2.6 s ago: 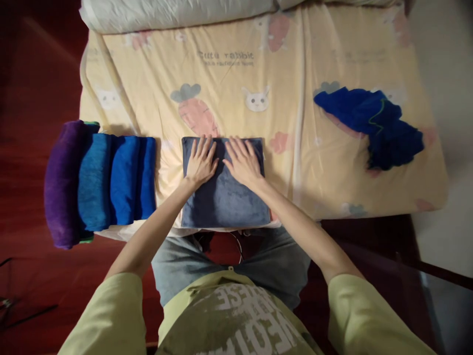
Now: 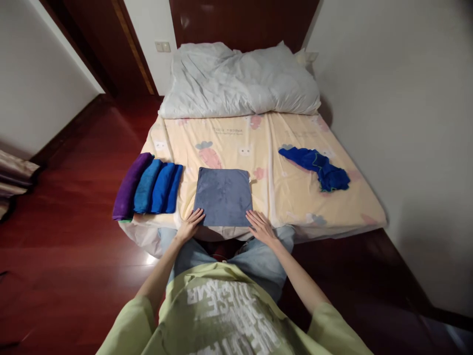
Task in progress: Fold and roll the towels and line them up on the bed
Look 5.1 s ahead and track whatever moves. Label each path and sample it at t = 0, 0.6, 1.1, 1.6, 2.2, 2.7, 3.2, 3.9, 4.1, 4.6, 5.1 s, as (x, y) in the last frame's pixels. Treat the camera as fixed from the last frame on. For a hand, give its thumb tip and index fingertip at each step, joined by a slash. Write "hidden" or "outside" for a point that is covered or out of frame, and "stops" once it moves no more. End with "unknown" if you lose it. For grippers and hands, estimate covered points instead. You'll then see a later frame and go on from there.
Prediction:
left hand: (195, 225)/(206, 214) (195, 223)/(204, 216) (193, 223)/(203, 216) (194, 221)/(201, 217) (195, 204)/(196, 204) (195, 200)/(195, 205) (195, 200)/(195, 205) (201, 214)/(204, 202) (201, 212)/(204, 201) (196, 219)/(202, 212) (193, 214)/(196, 210)
right hand: (251, 226)/(244, 215) (254, 223)/(243, 218) (253, 223)/(242, 218) (254, 222)/(245, 218) (252, 205)/(250, 206) (252, 199)/(251, 207) (251, 200)/(251, 207) (250, 214)/(245, 203) (249, 213)/(244, 203) (254, 219)/(244, 213) (254, 219)/(246, 214)

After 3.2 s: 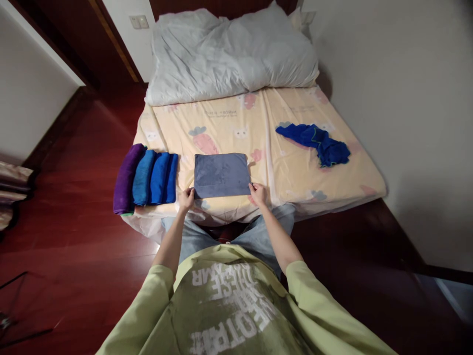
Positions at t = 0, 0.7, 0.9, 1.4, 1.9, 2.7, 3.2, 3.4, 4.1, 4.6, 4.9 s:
small grey towel with white lettering: (222, 176) (222, 176) (222, 175) (223, 183) (222, 182) (222, 180) (222, 179) (221, 179) (223, 187) stops
left hand: (193, 188)/(194, 193) (201, 202)/(203, 190) (201, 200)/(203, 189) (197, 207)/(202, 199) (193, 202)/(196, 199) (194, 189)/(194, 192) (194, 190)/(193, 191) (196, 194)/(201, 189) (196, 205)/(202, 197) (195, 194)/(194, 194) (194, 191)/(192, 192)
right hand: (250, 183)/(250, 190) (250, 197)/(244, 187) (249, 196)/(243, 186) (254, 202)/(244, 197) (254, 202)/(246, 197) (249, 185)/(250, 192) (248, 186)/(249, 190) (248, 193)/(244, 185) (253, 204)/(241, 196) (248, 190)/(247, 190) (247, 186)/(247, 189)

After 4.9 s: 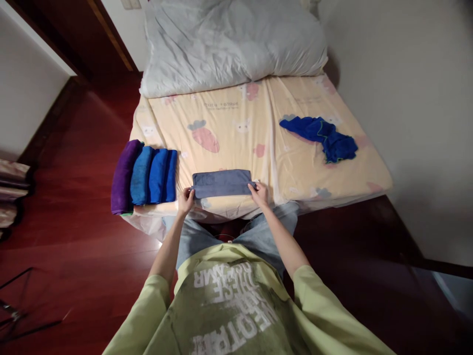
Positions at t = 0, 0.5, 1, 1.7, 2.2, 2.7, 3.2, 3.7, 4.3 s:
small grey towel with white lettering: (222, 183) (221, 184) (222, 184) (222, 179) (223, 175) (222, 175) (222, 173) (187, 176) (180, 177)
left hand: (194, 189)/(192, 190) (195, 188)/(192, 189) (200, 199)/(205, 191) (196, 186)/(195, 181) (195, 175)/(193, 174) (200, 181)/(202, 174) (197, 182)/(201, 180) (185, 207)/(191, 204) (182, 204)/(188, 197)
right hand: (249, 184)/(249, 187) (248, 182)/(250, 187) (249, 193)/(241, 187) (249, 183)/(248, 178) (245, 170)/(247, 168) (244, 181)/(238, 173) (247, 166)/(241, 166) (192, 152)/(188, 154) (181, 155)/(178, 155)

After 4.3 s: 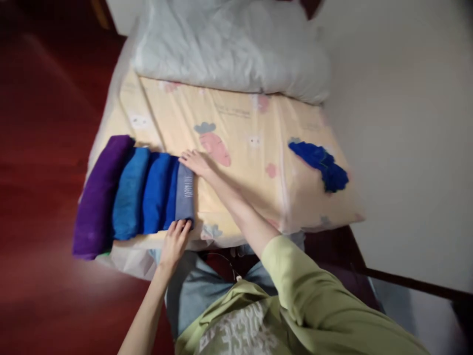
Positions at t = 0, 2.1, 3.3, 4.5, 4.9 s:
small grey towel with white lettering: (186, 192) (206, 206) stops
blue towel with green trim: (332, 174) (310, 195) (270, 217) (266, 229) (232, 222)
right hand: (187, 162)/(181, 161) (289, 230)/(284, 221) (258, 262)/(253, 254) (282, 255)/(273, 248) (309, 227)/(300, 222)

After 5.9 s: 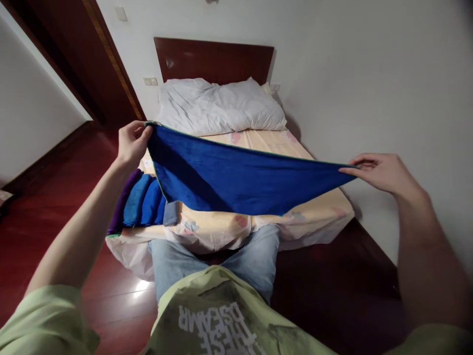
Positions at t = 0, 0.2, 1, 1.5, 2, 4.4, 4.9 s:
blue towel with green trim: (236, 179) (239, 183) (248, 189) (246, 155) (235, 200) (234, 196) (233, 195)
left hand: (154, 126)/(153, 128) (161, 132)/(159, 135) (178, 139)/(174, 142) (175, 139)/(171, 143) (192, 220)/(190, 223) (196, 167)/(192, 168) (227, 183)/(223, 176)
right hand: (336, 170)/(347, 165) (344, 167)/(356, 165) (336, 162)/(346, 161) (331, 163)/(332, 161) (292, 223)/(291, 223) unknown

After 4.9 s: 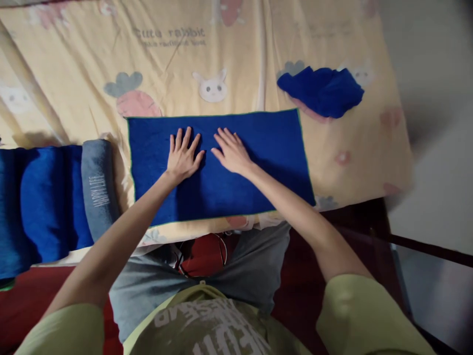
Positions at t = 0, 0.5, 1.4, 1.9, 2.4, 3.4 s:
left hand: (205, 152)/(197, 133) (165, 132)/(145, 117) (171, 219)/(171, 201) (147, 231)/(155, 224) (142, 235)/(154, 228) (164, 267)/(171, 250)
right hand: (215, 146)/(217, 127) (273, 118)/(282, 108) (286, 186)/(290, 170) (307, 208)/(298, 199) (317, 214)/(306, 208) (229, 223)/(225, 223)

